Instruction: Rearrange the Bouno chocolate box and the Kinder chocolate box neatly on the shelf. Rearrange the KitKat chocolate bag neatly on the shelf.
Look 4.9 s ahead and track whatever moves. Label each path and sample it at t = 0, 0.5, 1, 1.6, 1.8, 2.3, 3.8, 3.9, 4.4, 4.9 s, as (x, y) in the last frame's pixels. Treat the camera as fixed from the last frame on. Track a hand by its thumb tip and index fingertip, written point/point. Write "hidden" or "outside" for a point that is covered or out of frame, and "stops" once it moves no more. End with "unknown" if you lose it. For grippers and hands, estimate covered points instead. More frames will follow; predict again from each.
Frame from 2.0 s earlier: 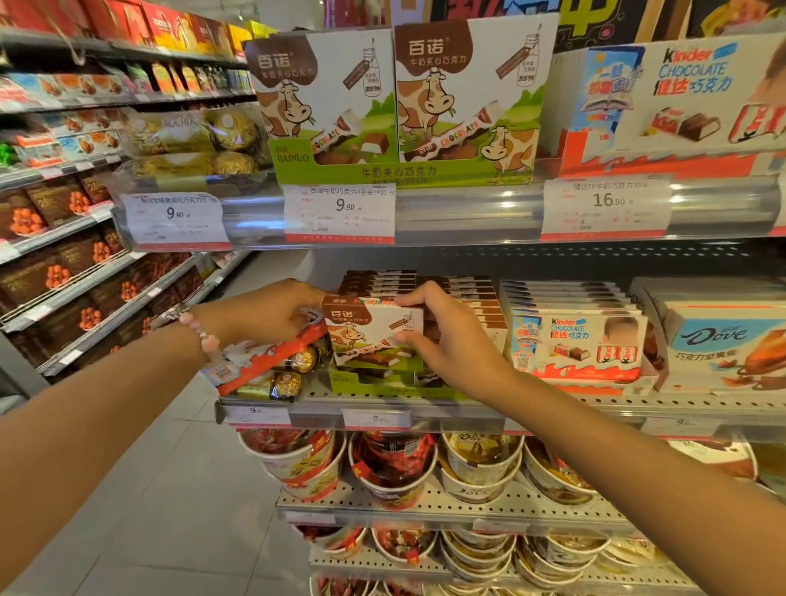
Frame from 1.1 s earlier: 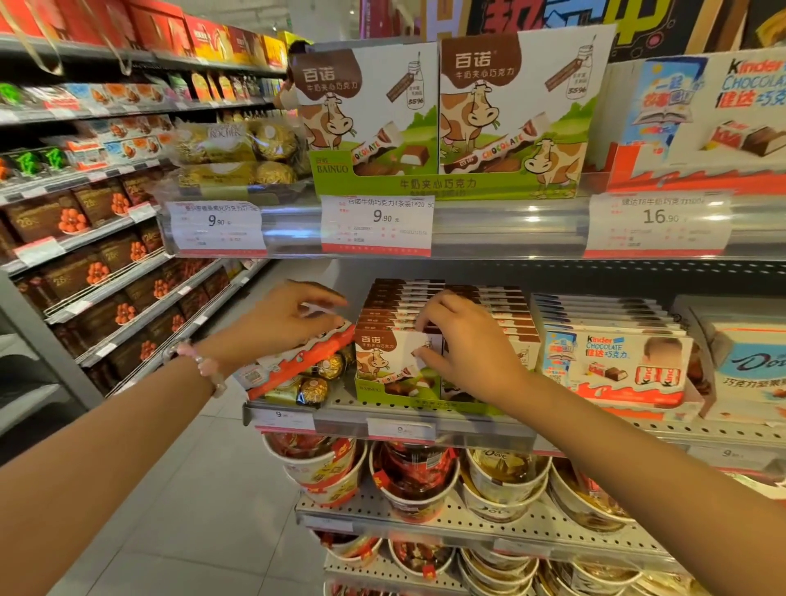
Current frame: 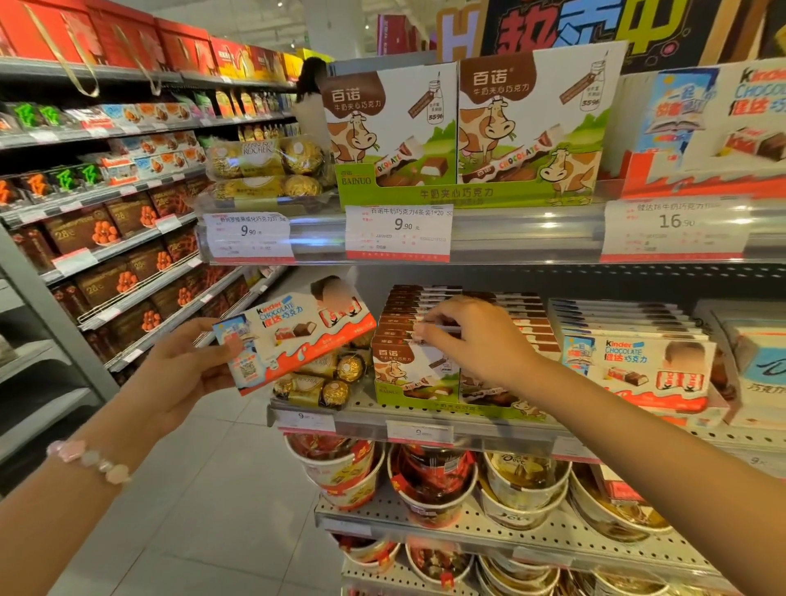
Kinder chocolate box: (295, 333) (408, 341) (616, 325) (672, 357) (650, 376) (626, 379) stops
left hand: (241, 340)/(240, 331) (358, 343)/(345, 315) (486, 384)/(492, 322) (502, 373)/(523, 319) (502, 372)/(521, 321) (502, 372)/(523, 321) (780, 402)/outside outside outside outside
right hand: (413, 322)/(420, 319) (457, 333)/(448, 283) (663, 321)/(662, 273) (712, 356)/(727, 317) (692, 373)/(707, 350) (666, 386)/(661, 347) outside outside outside outside

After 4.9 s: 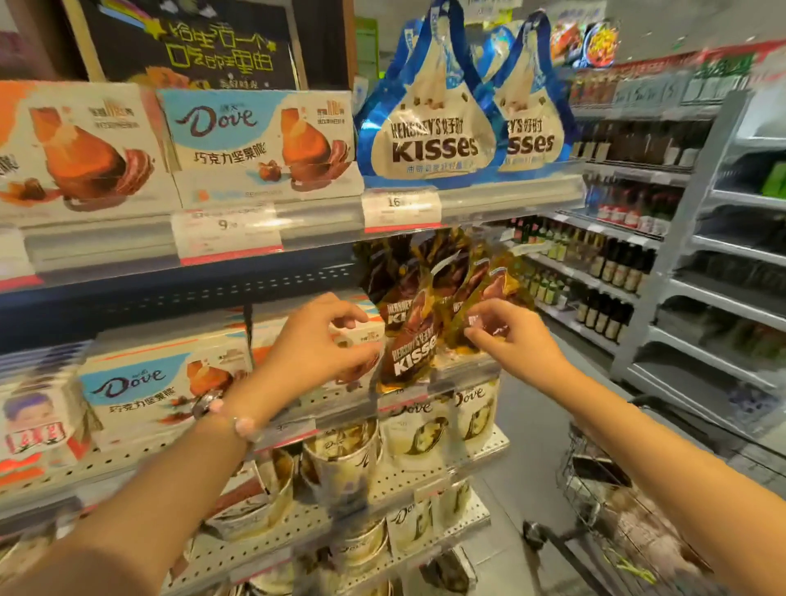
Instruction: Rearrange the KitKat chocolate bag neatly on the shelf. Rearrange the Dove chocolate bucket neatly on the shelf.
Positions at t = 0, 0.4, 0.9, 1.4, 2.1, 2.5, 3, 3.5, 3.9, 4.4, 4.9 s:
brown Hershey's Kisses bag: (411, 340) (411, 340) (411, 336) (418, 328) (415, 327) (413, 327) (414, 324) (420, 322) stops
brown Hershey's Kisses bag: (491, 305) (490, 309) (494, 316) (487, 315) (479, 317) stops
left hand: (382, 344)/(373, 320) (437, 320)/(413, 278) (414, 303)/(416, 301) (432, 300)/(434, 293) (411, 325)/(409, 315) (423, 319)/(420, 312) (424, 313)/(422, 298) (426, 292)/(416, 271) (405, 303)/(400, 298) (359, 487)/(347, 492) (330, 460)/(298, 450)
right hand: (466, 328)/(464, 317) (502, 298)/(522, 261) (506, 285)/(497, 283) (501, 283)/(493, 283) (498, 301)/(495, 293) (494, 299)/(492, 290) (498, 301)/(499, 272) (512, 281)/(527, 258) (507, 296)/(515, 289) (420, 450)/(417, 452) (375, 418)/(377, 417)

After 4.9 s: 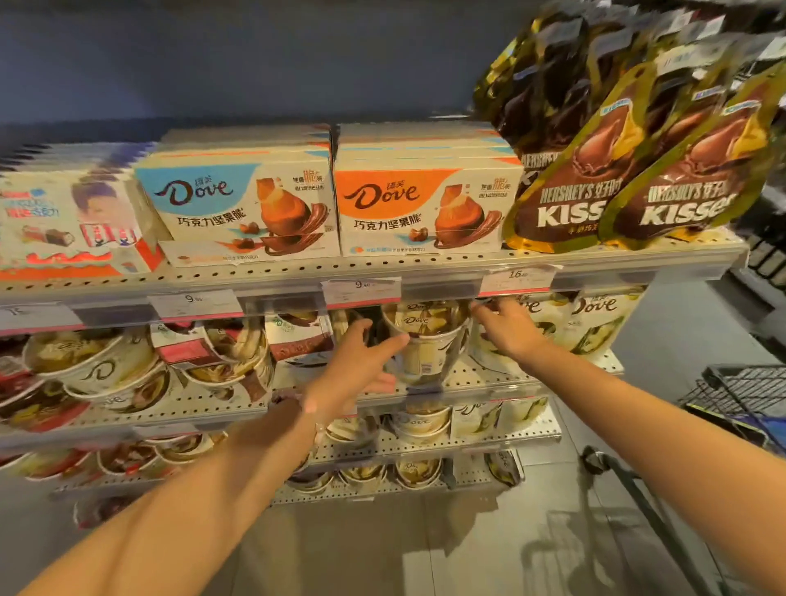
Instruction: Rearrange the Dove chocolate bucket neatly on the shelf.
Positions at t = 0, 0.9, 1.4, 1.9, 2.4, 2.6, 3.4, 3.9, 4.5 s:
white and yellow Dove tub: (426, 333) (422, 335) (426, 330) (419, 331) (426, 329) (429, 329) (409, 329) (399, 338) (399, 338)
left hand: (409, 336)/(374, 318) (410, 313)/(391, 306) (391, 304)/(387, 316) (396, 315)/(396, 312) (385, 309)/(383, 311) (391, 314)/(381, 303) (368, 360)/(351, 342) (336, 351)/(272, 320) (251, 333)/(260, 330)
right hand: (469, 304)/(469, 304) (456, 306)/(451, 309) (458, 304)/(452, 302) (442, 319)/(446, 298) (441, 318)/(456, 298) (441, 327)/(466, 300) (422, 324)/(430, 301) (333, 326)/(330, 303) (352, 300)/(358, 303)

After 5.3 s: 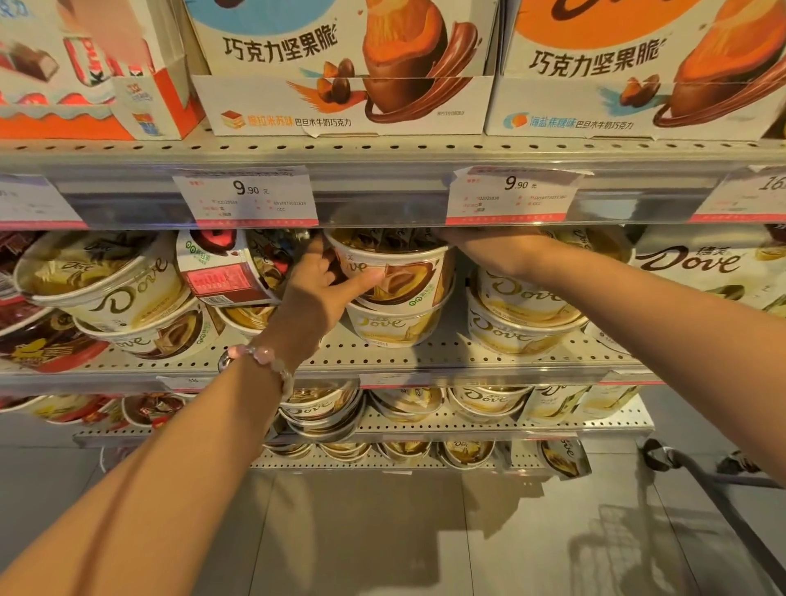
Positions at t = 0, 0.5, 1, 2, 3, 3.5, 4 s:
Dove tub with brown label: (391, 270) (395, 265) (397, 262) (388, 274) (332, 276) stops
Dove tub with pink label: (236, 265) (236, 265) (236, 265) (236, 265) (254, 261) (257, 272) (260, 279)

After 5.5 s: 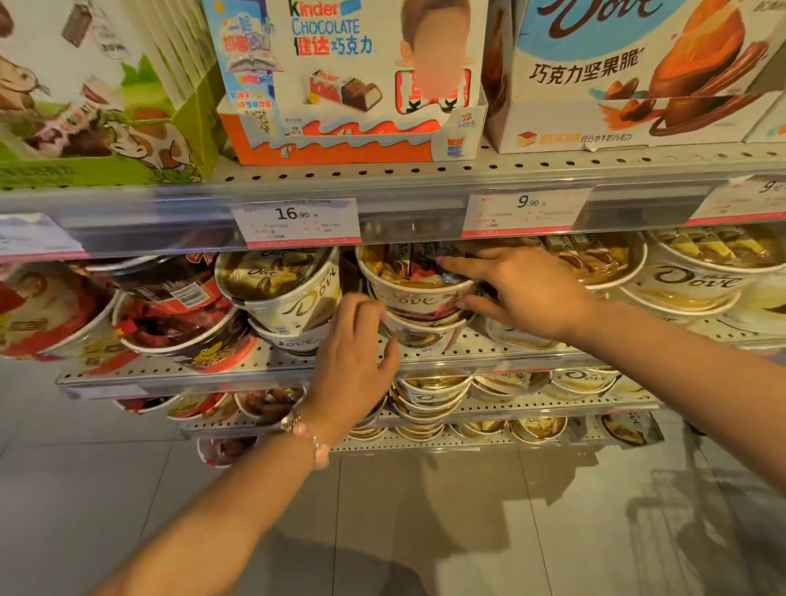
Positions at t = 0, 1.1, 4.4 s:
Dove tub with pink label: (415, 279) (418, 275) (339, 285)
left hand: (394, 342)/(385, 314) (466, 317)/(372, 288) (278, 333)/(261, 323)
right hand: (457, 299)/(437, 255) (464, 291)/(449, 268) (314, 247)/(327, 237)

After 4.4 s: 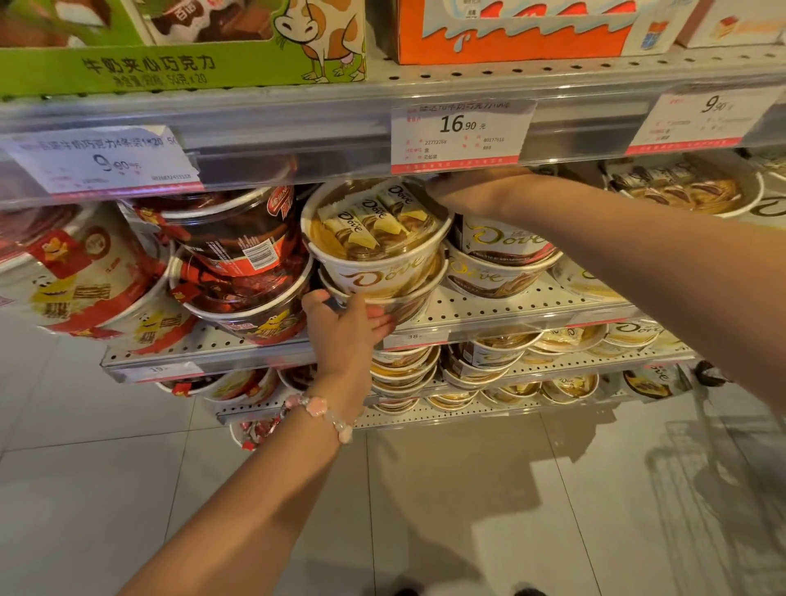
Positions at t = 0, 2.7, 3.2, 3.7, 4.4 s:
white and yellow Dove tub: (375, 240) (305, 251) stops
dark brown and red wafer tub: (227, 231) (228, 245) (234, 243) (218, 249) (220, 253)
left hand: (362, 291)/(340, 283) (185, 282)/(204, 275) (211, 301)/(206, 269) (201, 300)/(190, 285) (202, 301)/(179, 276)

